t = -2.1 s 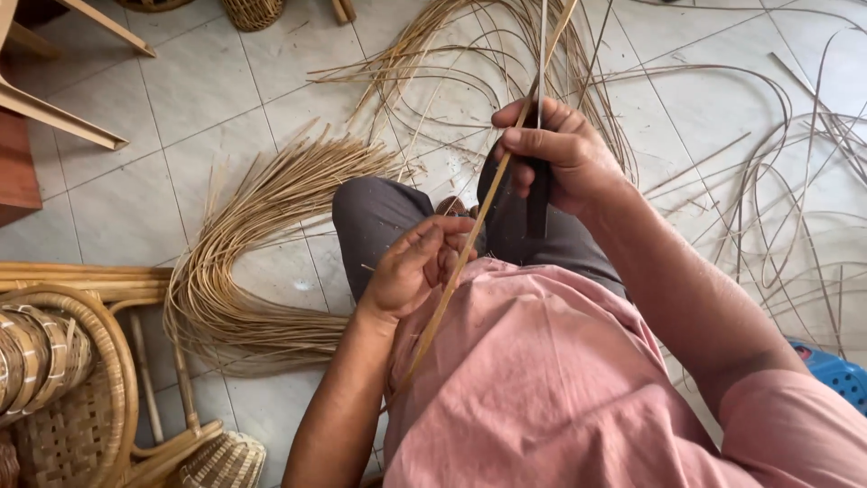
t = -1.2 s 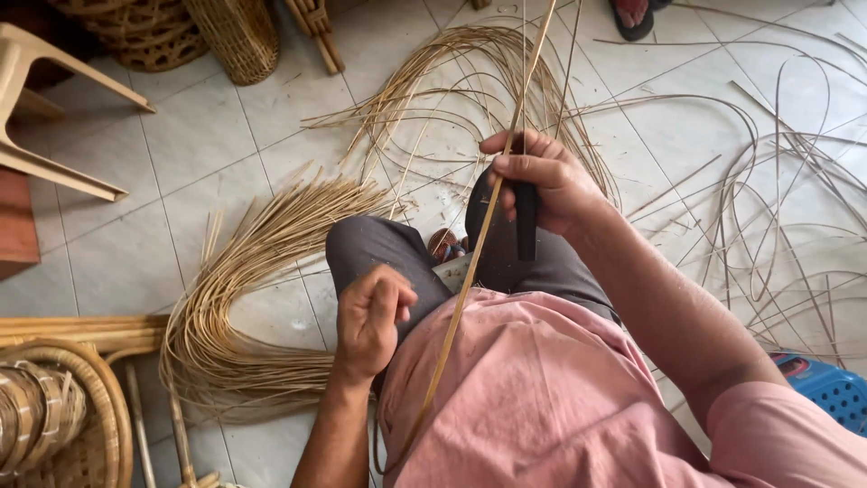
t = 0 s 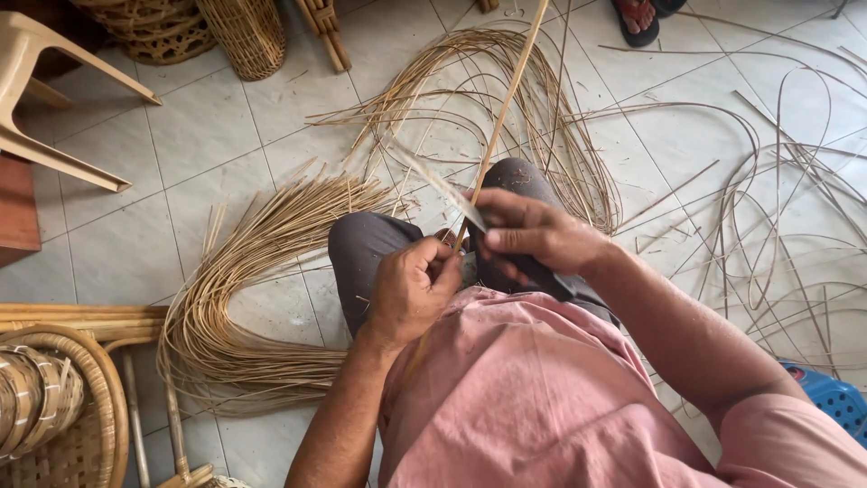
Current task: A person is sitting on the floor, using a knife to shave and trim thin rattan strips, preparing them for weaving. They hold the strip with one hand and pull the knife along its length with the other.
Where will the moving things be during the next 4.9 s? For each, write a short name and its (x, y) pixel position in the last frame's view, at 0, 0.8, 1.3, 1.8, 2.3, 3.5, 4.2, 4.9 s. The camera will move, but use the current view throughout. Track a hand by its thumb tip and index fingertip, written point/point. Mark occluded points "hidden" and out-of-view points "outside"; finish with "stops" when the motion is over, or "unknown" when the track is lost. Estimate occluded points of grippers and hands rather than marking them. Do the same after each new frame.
black-handled knife: (477, 221) (542, 147) (564, 129) (493, 237) (523, 173) (580, 114) (470, 261) (546, 138)
long thin rattan strip: (478, 187) (500, 182) (522, 176) (523, 188) (518, 178) (514, 162) (490, 188) (488, 174)
left hand: (461, 262)/(455, 267) (439, 305)/(437, 313) (449, 331)/(451, 330) (499, 241)/(487, 258) (470, 256)/(467, 264) (441, 285)/(438, 290) (456, 256)/(449, 259) (426, 291)/(424, 291)
right hand: (489, 236)/(464, 206) (544, 159)/(515, 113) (578, 142)/(541, 110) (513, 253)/(471, 216) (538, 191)/(519, 156) (567, 140)/(543, 107) (492, 277)/(444, 234) (544, 157)/(528, 141)

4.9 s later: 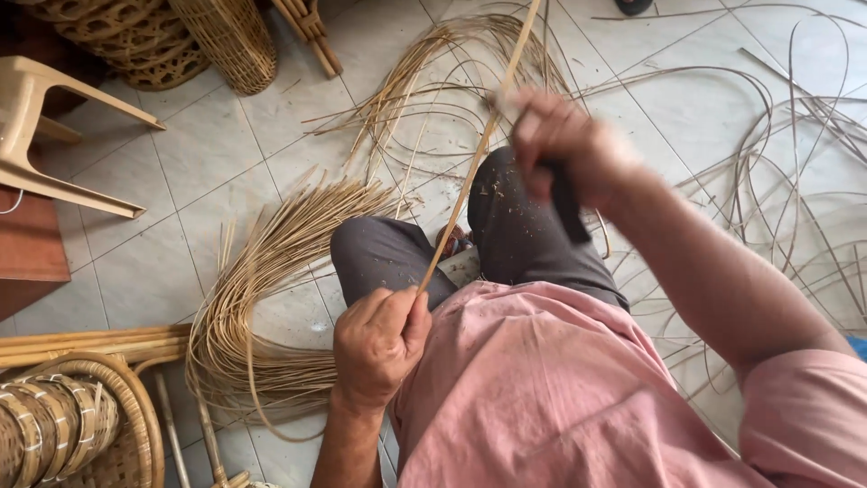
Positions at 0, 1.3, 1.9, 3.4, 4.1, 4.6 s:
black-handled knife: (528, 133) hidden (646, 130) (470, 203) (462, 242) (536, 105)
long thin rattan strip: (471, 174) (308, 203) (448, 151) (480, 166) (476, 192) (485, 174)
left hand: (419, 296)/(417, 296) (284, 357)/(281, 355) (413, 260)/(412, 267) (441, 266)/(441, 269) (435, 261)/(428, 269) (427, 290)/(424, 285)
right hand: (527, 151)/(510, 137) (811, 116)/(797, 109) (599, 172)/(592, 149) (498, 204)/(472, 183) (490, 242)/(444, 207) (543, 148)/(507, 110)

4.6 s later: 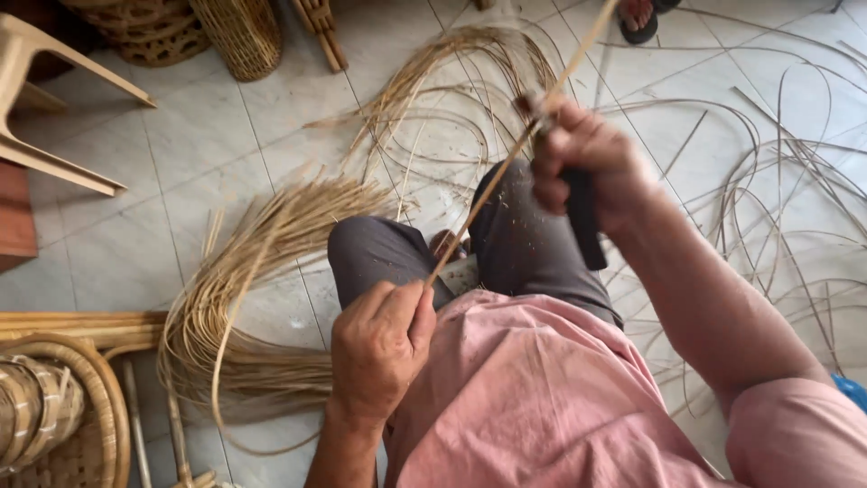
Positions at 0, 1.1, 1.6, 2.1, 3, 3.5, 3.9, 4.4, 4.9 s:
black-handled knife: (546, 122) (588, 124) (558, 143) (598, 79) (530, 147) (466, 246) (467, 249) (538, 161) (478, 245)
long thin rattan strip: (492, 184) (514, 163) (511, 177) (511, 159) (486, 187) (476, 205) (483, 205) (488, 204) (484, 197)
left hand: (427, 296)/(424, 291) (478, 248)/(471, 260) (502, 183)/(492, 198) (416, 205)/(423, 201) (442, 285)/(430, 299) (430, 300)/(419, 309) (433, 312)/(423, 315) (424, 307)/(415, 322) (424, 315)/(420, 320)
right hand: (550, 163)/(517, 125) (554, 132)/(551, 112) (529, 157)/(528, 144) (570, 90)/(570, 80) (531, 187)/(495, 135) (493, 248)/(470, 228) (492, 248)/(474, 235) (536, 179)/(510, 158) (500, 247)/(473, 226)

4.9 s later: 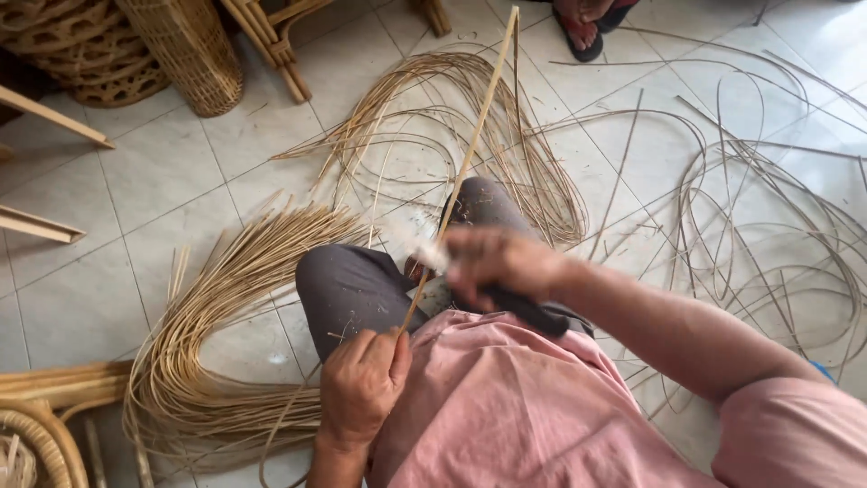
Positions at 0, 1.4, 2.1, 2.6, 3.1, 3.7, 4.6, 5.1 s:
black-handled knife: (444, 264) (843, 185) (622, 278) (475, 219) (466, 237) (489, 165) (443, 258) (514, 185)
long thin rattan strip: (447, 217) (432, 324) (434, 249) (456, 232) (446, 242) (465, 219) (457, 218) (447, 208)
left hand: (397, 338)/(393, 343) (328, 396)/(328, 391) (402, 287)/(398, 297) (428, 301)/(426, 314) (416, 330)/(415, 334) (415, 341)/(411, 346) (446, 256)/(440, 268) (413, 297)/(410, 304)
right hand: (466, 265)/(438, 246) (808, 190)/(822, 165) (626, 274)/(588, 259) (483, 224)/(467, 215) (474, 240)/(453, 231) (500, 175)/(481, 163) (460, 261)/(427, 235) (536, 180)/(503, 149)

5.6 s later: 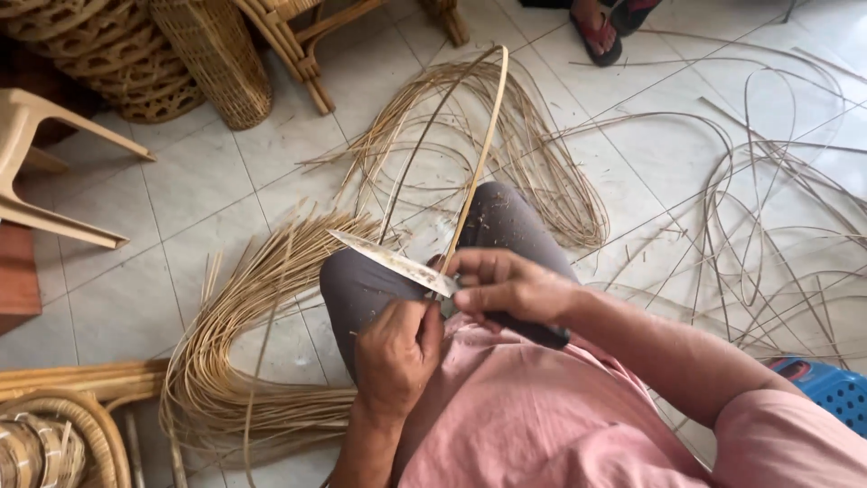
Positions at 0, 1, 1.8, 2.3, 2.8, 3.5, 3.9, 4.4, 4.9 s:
black-handled knife: (446, 286) (588, 110) (546, 174) (496, 227) (465, 261) (452, 274) (492, 253) (596, 169) (456, 300)
long thin rattan strip: (461, 224) (500, 207) (488, 228) (471, 276) (470, 243) (460, 248) (442, 272) (421, 276) (428, 269)
left hand: (432, 311)/(429, 318) (445, 311)/(442, 318) (435, 314)/(430, 315) (418, 371)/(416, 369) (456, 286)/(471, 276) (444, 284)/(444, 288) (432, 300)/(438, 289) (409, 312)/(414, 295) (419, 301)/(422, 295)
right hand: (464, 291)/(446, 275) (595, 103)/(574, 90) (537, 181)/(507, 167) (509, 239)/(490, 224) (478, 274)/(449, 247) (462, 285)/(439, 252) (474, 288)/(477, 264) (575, 208)/(594, 206) (479, 316)/(434, 270)

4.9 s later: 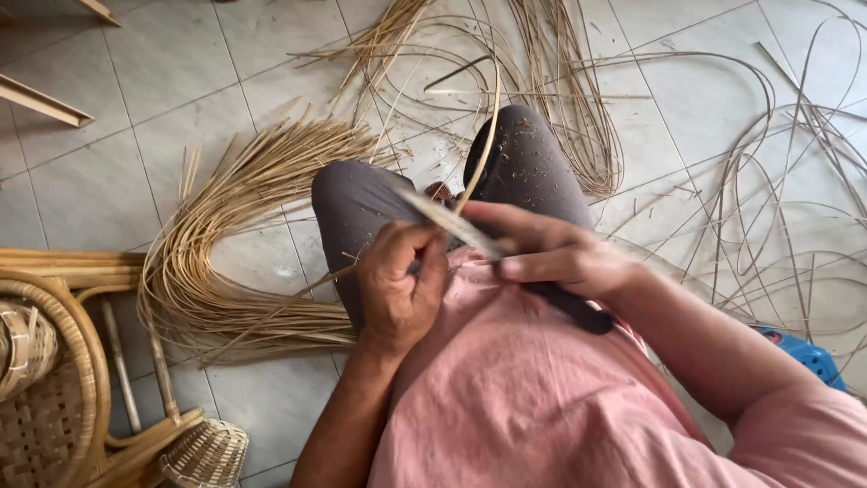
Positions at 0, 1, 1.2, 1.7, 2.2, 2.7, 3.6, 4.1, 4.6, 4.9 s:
black-handled knife: (485, 245) (632, 74) (623, 74) (518, 202) (639, 96) (665, 90) (577, 146) (473, 228) (489, 243) (499, 229)
long thin rattan strip: (461, 206) (496, 171) (511, 178) (483, 210) (508, 198) (531, 194) (497, 216) (467, 243) (467, 256) (470, 264)
left hand: (445, 240)/(449, 233) (400, 286)/(405, 272) (423, 294)/(432, 281) (447, 248)/(462, 247) (432, 283)/(432, 274) (444, 282)/(447, 259) (461, 280)/(469, 265) (463, 266)/(465, 250) (458, 272)/(465, 257) (455, 284)/(465, 268)
right hand: (510, 267)/(465, 207) (643, 82)/(627, 34) (631, 87)/(615, 41) (538, 212)/(509, 177) (650, 102)/(621, 64) (681, 92)/(648, 59) (573, 160)/(549, 131) (465, 267)/(478, 259) (479, 277)/(500, 265) (501, 244)/(513, 238)

